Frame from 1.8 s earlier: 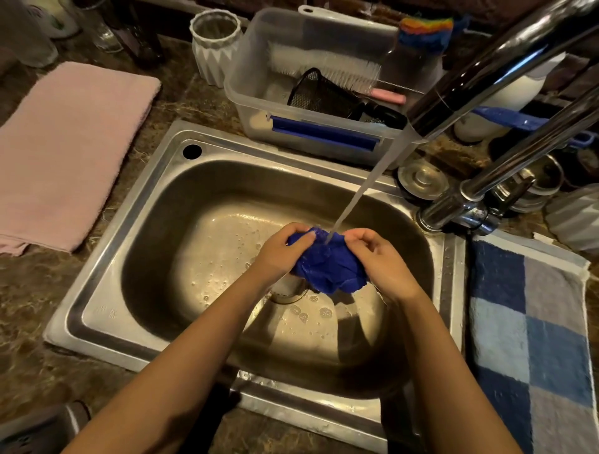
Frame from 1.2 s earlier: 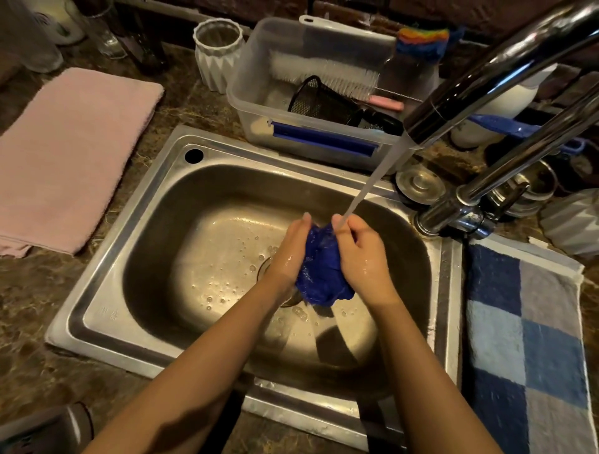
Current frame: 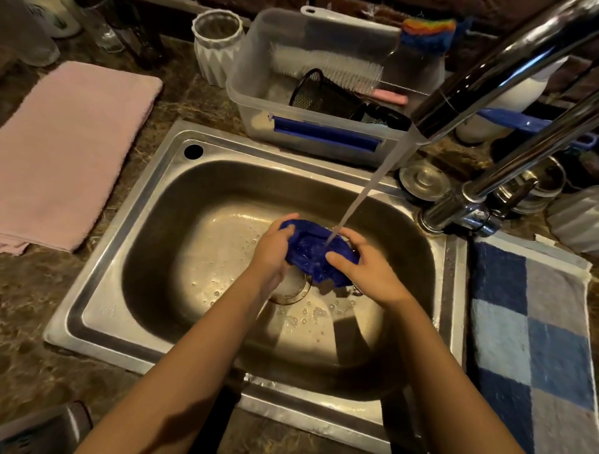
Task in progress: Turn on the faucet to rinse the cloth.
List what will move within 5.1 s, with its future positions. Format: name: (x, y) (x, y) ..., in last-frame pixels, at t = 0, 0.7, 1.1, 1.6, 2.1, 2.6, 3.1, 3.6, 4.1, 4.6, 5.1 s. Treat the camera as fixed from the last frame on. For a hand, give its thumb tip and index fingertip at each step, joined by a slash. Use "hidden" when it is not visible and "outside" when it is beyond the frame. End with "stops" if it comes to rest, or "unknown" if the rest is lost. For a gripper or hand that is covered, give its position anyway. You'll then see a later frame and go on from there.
dark blue cloth: (314, 252) (316, 256) (317, 267) (327, 264) (314, 275) (311, 255) (325, 255) (327, 240) (328, 249) (318, 252) (325, 243)
left hand: (291, 229)/(301, 216) (312, 211)/(320, 228) (313, 222)/(325, 241) (323, 217)/(336, 230) (323, 219)/(330, 237) (315, 203)/(321, 226) (315, 212)/(326, 221) (302, 209)/(326, 229) (317, 202)/(326, 219) (293, 231)/(302, 220) (314, 221)/(318, 223)
right hand: (326, 253)/(329, 229) (327, 220)/(326, 238) (331, 207)/(319, 235) (342, 200)/(330, 224) (324, 210)/(314, 242) (318, 228)/(313, 249) (352, 214)/(336, 223) (313, 216)/(317, 227) (341, 214)/(327, 226) (333, 235)/(331, 219) (342, 226)/(334, 220)

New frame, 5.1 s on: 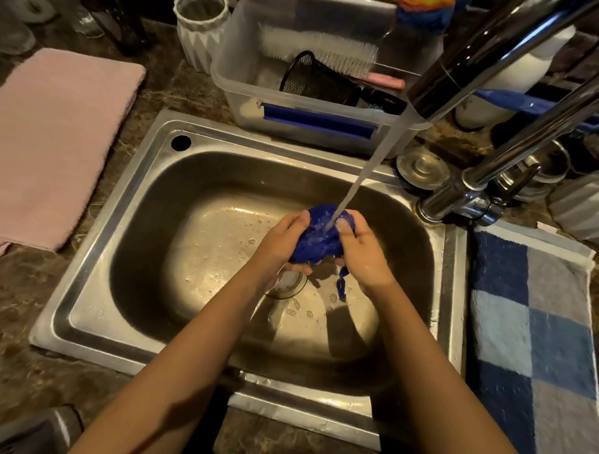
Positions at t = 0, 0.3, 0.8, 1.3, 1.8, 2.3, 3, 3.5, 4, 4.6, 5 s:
dark blue cloth: (320, 236) (320, 238) (313, 242) (315, 245) (313, 242) (321, 249) (325, 235) (313, 230) (302, 227) (314, 230) (318, 241)
left hand: (308, 213)/(312, 215) (322, 246)/(311, 216) (306, 211)/(321, 223) (308, 211)/(323, 232) (306, 210)/(307, 214) (312, 205)/(321, 221) (312, 227)/(319, 214) (299, 208)/(306, 218) (293, 190)/(321, 198) (309, 194)/(312, 195) (321, 188)/(325, 202)
right hand: (338, 218)/(329, 212) (349, 219)/(335, 222) (334, 207)/(322, 217) (300, 231)/(303, 226) (330, 214)/(317, 217) (324, 204)/(316, 221) (342, 199)/(326, 189) (344, 182)/(335, 178) (312, 192)/(315, 179) (328, 202)/(324, 205) (338, 192)/(325, 211)

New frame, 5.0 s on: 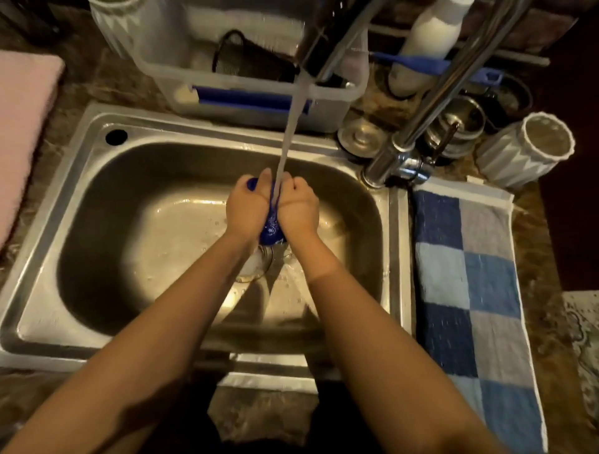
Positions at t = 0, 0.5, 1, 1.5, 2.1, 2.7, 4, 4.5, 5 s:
dark blue cloth: (271, 221) (278, 233) (277, 231) (258, 203) (256, 207) (271, 216) (269, 208) (271, 228) (280, 224)
left hand: (267, 168)/(272, 182) (274, 179)/(284, 190) (269, 195)/(283, 199) (250, 185)/(266, 188) (242, 167)/(262, 183) (252, 173)/(269, 195) (256, 156)/(268, 189) (264, 176)/(278, 193) (267, 185)/(284, 194)
right hand: (285, 171)/(275, 191) (293, 166)/(280, 184) (282, 173)/(274, 192) (268, 191)/(269, 171) (261, 182)/(264, 168) (280, 172)/(267, 197) (271, 150)/(269, 164) (270, 149)/(264, 177) (283, 148)/(273, 171)

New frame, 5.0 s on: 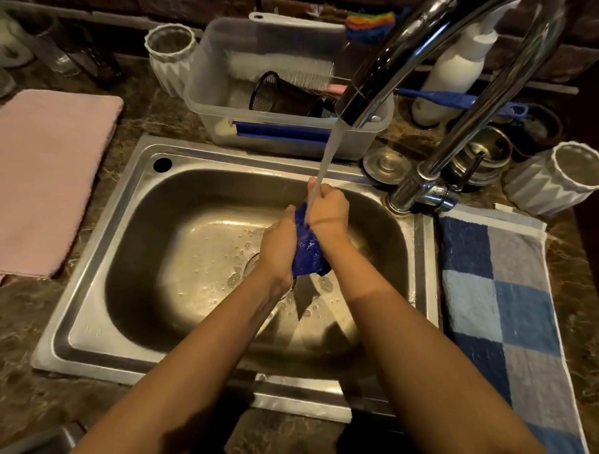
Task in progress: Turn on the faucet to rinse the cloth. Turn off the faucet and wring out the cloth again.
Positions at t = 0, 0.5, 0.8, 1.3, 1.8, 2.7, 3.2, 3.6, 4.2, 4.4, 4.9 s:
dark blue cloth: (307, 245) (306, 251) (301, 242) (302, 226) (305, 246) (298, 242) (301, 249) (291, 257) (290, 281) (290, 290) (260, 300)
left hand: (296, 208)/(312, 217) (295, 215)/(312, 228) (284, 211)/(311, 224) (289, 200)/(305, 209) (289, 203)/(303, 225) (278, 208)/(291, 217) (286, 215)/(291, 219) (284, 219)/(305, 232) (272, 217)/(287, 267) (272, 213)/(284, 269) (277, 263)/(281, 283)
right hand: (311, 174)/(302, 195) (318, 181)/(307, 199) (324, 186)/(304, 201) (287, 215)/(304, 195) (310, 216)/(307, 225) (466, 179)/(460, 179) (409, 217)/(419, 194) (273, 247)/(285, 215) (302, 236)/(288, 275) (297, 236)/(279, 271) (235, 353)/(243, 259)

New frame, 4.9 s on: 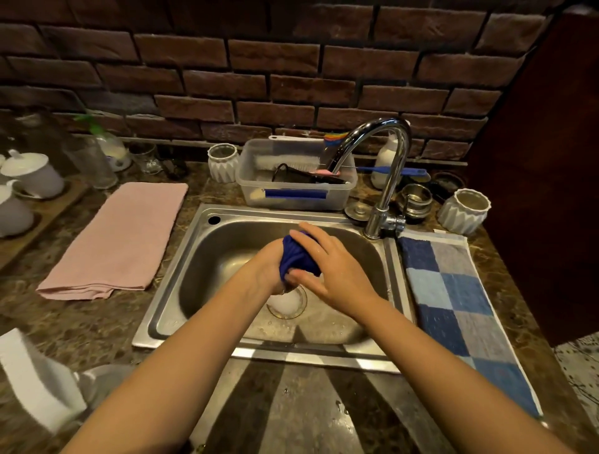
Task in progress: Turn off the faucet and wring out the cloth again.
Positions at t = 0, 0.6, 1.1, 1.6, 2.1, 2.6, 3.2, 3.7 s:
dark blue cloth: (297, 257) (298, 254) (308, 230) (332, 244) (328, 241) (300, 298) outside (299, 410)
left hand: (302, 244)/(305, 256) (282, 220)/(295, 249) (287, 190)/(298, 222) (321, 198)/(323, 224) (319, 215)/(316, 228) (287, 267)/(279, 271) (284, 426)/(286, 392) (235, 364)/(250, 347)
right hand: (290, 271)/(290, 230) (304, 229)/(299, 249) (320, 221)/(309, 231) (327, 219)/(310, 240) (352, 226)/(337, 241) (314, 282)/(310, 290) (305, 352)/(302, 382) (421, 338)/(417, 383)

